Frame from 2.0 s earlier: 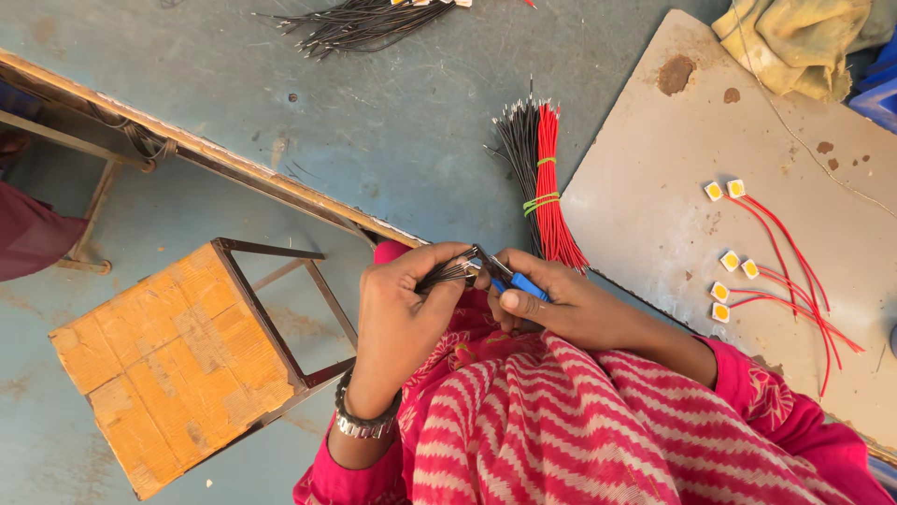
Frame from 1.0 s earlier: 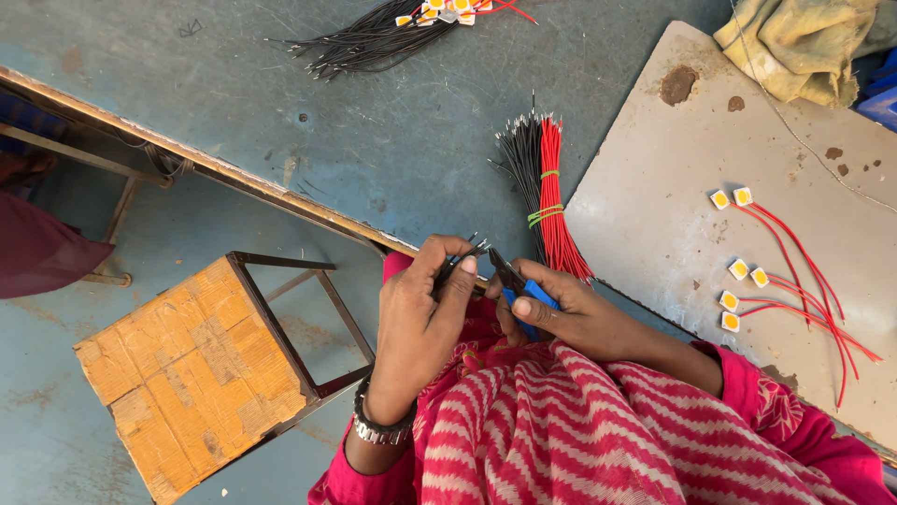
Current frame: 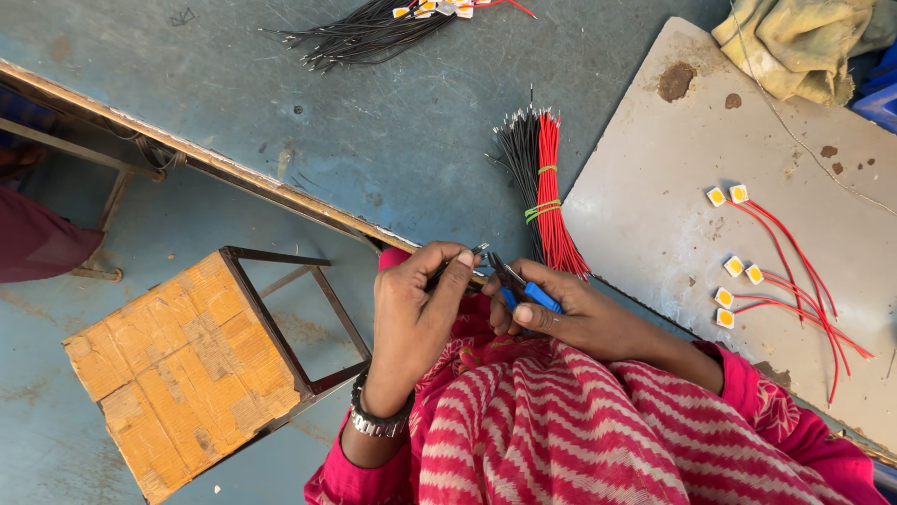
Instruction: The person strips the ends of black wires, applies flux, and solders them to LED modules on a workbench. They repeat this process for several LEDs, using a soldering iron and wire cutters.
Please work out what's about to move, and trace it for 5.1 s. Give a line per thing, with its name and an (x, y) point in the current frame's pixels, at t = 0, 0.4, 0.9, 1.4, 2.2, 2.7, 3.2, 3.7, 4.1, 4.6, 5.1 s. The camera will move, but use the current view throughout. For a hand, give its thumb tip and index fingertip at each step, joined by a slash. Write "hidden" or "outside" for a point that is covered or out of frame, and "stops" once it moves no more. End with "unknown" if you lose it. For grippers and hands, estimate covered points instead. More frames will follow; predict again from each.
small bunch of black wires: (455, 264) (453, 269) (450, 273) (451, 274) (448, 280) (447, 281) (448, 281) (455, 261) (445, 262) (652, 270) (737, 290)
blue-handled wire cutters: (517, 288) (516, 288) (516, 290) (515, 290) (515, 293) (516, 295) (516, 294) (600, 311) (883, 217) outside outside
left hand: (464, 254)/(472, 257) (470, 259)/(474, 261) (465, 262)/(474, 269) (465, 264)/(474, 271) (467, 268)/(475, 273) (469, 270)/(477, 275) (469, 270)/(476, 273) (457, 265)/(458, 256) (438, 254)/(449, 269) (654, 279)/(647, 283) (739, 300)/(718, 305)
right hand: (516, 310)/(489, 295) (518, 309)/(488, 293) (506, 317)/(491, 297) (508, 320)/(491, 298) (510, 312)/(494, 309) (515, 327)/(488, 298) (512, 318)/(489, 302) (620, 335)/(551, 307) (850, 230)/(863, 208) (824, 230)/(831, 199) (740, 302)/(720, 277)

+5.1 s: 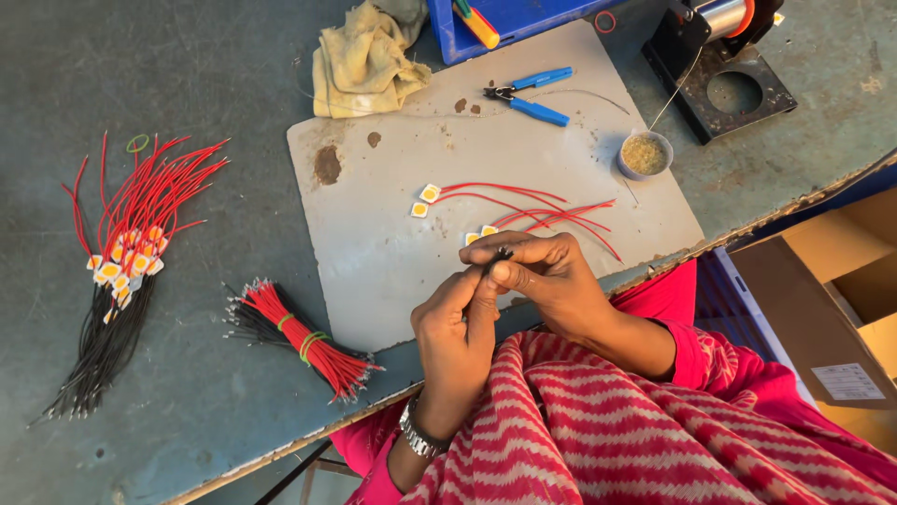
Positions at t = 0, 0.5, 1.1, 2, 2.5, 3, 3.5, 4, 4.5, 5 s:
small bunch of black wires: (491, 264) (531, 253) (517, 261) (501, 294) (474, 327) (462, 291) (511, 287) (494, 285) (491, 293) (544, 292)
small blue cup of flux: (645, 154) (645, 154) (645, 154) (645, 154) (645, 154) (645, 154) (645, 154) (645, 154) (643, 170) (594, 246)
left hand: (491, 276)/(493, 283) (536, 261)/(529, 244) (519, 267)/(520, 261) (493, 305)/(486, 286) (472, 346)/(463, 326) (469, 292)/(467, 286) (521, 290)/(528, 292) (492, 293)/(494, 281) (491, 300)/(492, 292) (536, 297)/(534, 314)
right hand: (499, 271)/(480, 261) (546, 250)/(525, 252) (529, 260)/(504, 255) (507, 300)/(491, 291) (481, 339)/(464, 308) (477, 283)/(468, 262) (528, 272)/(519, 255) (564, 265)/(574, 212) (620, 202)/(673, 122) (588, 285)/(648, 205)

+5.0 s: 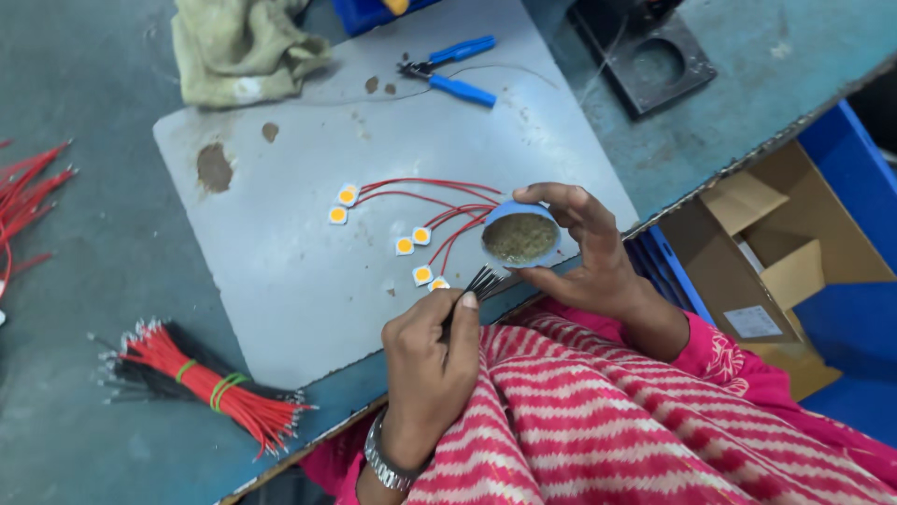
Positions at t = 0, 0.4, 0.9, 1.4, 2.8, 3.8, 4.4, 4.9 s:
small bunch of black wires: (474, 290) (467, 294) (468, 291) (468, 289) (448, 308) (460, 301) stops
small blue cup of flux: (520, 236) (507, 251) (502, 256) (501, 252) (497, 249) (481, 263) stops
left hand: (466, 298)/(465, 314) (463, 300)/(451, 328) (468, 292)/(462, 317) (468, 293)/(460, 318) (457, 304)/(447, 317) (468, 301)/(461, 309) stops
right hand: (518, 271)/(569, 194) (508, 281)/(567, 216) (505, 283)/(566, 221) (504, 276)/(566, 216) (495, 283)/(567, 197) (492, 292)/(548, 204) (495, 291)/(546, 198) (489, 292)/(542, 205)

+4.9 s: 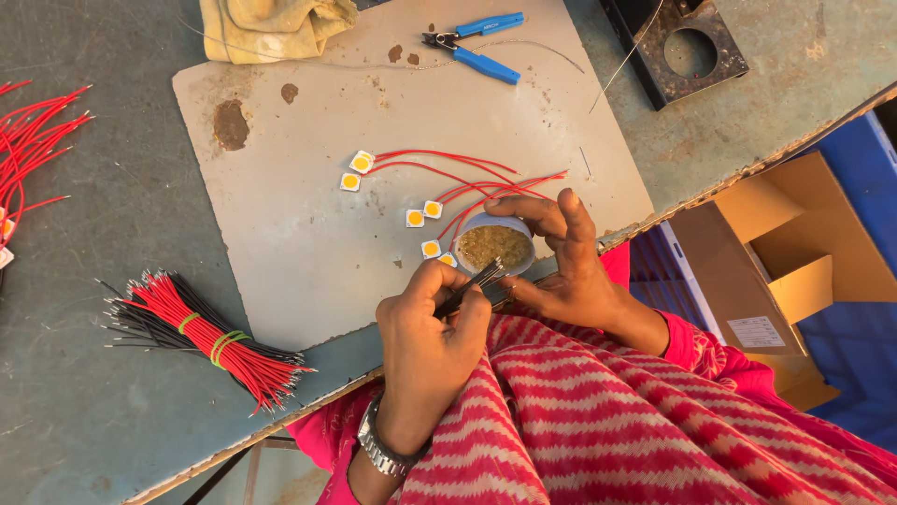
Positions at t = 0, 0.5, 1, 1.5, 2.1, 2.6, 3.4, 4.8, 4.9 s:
small blue cup of flux: (493, 247) (494, 249) (495, 251) (493, 257) (487, 265) stops
right hand: (499, 280)/(567, 193) (497, 281)/(568, 198) (496, 283)/(568, 202) (495, 291)/(566, 210) (490, 297)/(558, 222) stops

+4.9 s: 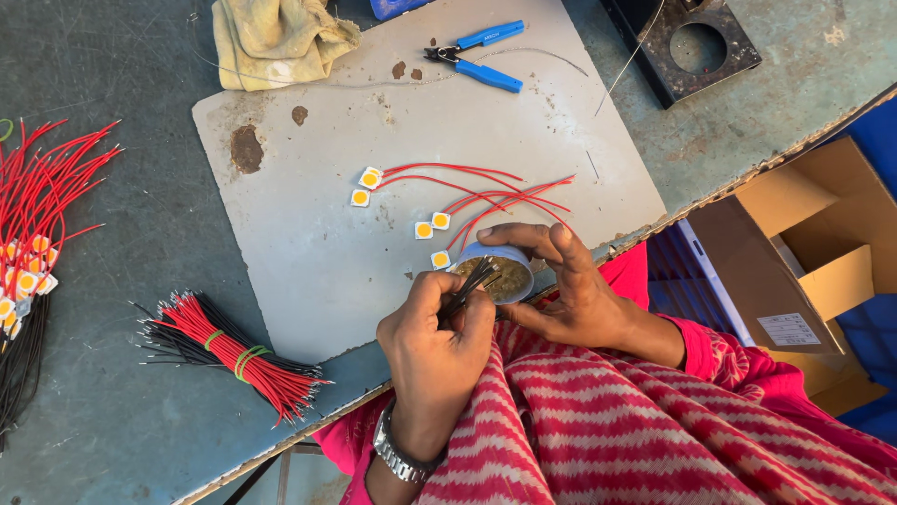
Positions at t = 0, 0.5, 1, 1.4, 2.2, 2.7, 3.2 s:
small bunch of black wires: (465, 289) (461, 292) (450, 299) (274, 338) (466, 286) (465, 280) (444, 284)
small blue cup of flux: (493, 274) (501, 261) (508, 253) (577, 126) (491, 268) (491, 267) (504, 247)
left hand: (480, 289)/(464, 295) (472, 292)/(458, 294) (463, 293)/(451, 294) (300, 303)/(285, 305) (478, 286)/(461, 280) (477, 283)/(461, 279) (456, 279)/(445, 278)
right hand: (498, 306)/(558, 232) (505, 289)/(568, 213) (515, 285)/(582, 199) (557, 165)/(644, 42) (499, 306)/(549, 196) (496, 303)/(548, 195) (511, 281)/(563, 171)

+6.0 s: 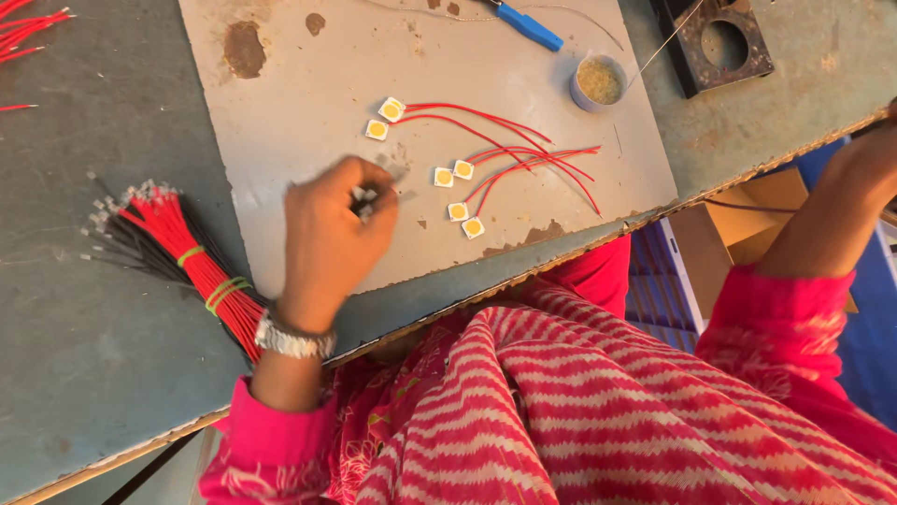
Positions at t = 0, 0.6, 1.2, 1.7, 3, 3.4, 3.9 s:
small bunch of black wires: (364, 203) (392, 276) (381, 270) (382, 268) (380, 268) (378, 270) (363, 276)
blue soldering iron: hidden (696, 173) (671, 169) (637, 207) (610, 223) (639, 216) (814, 187)
left hand: (390, 191)/(381, 186) (445, 271)/(431, 265) (441, 272)/(433, 253) (436, 277)/(430, 257) (442, 278)/(432, 255) (441, 281)/(431, 257) (425, 269)/(419, 266)
right hand: outside/(894, 37) (736, 185)/(707, 167) (716, 181)/(688, 154) (601, 204)/(603, 203) (559, 221)/(564, 218) (597, 206)/(600, 209) (808, 174)/(793, 178)

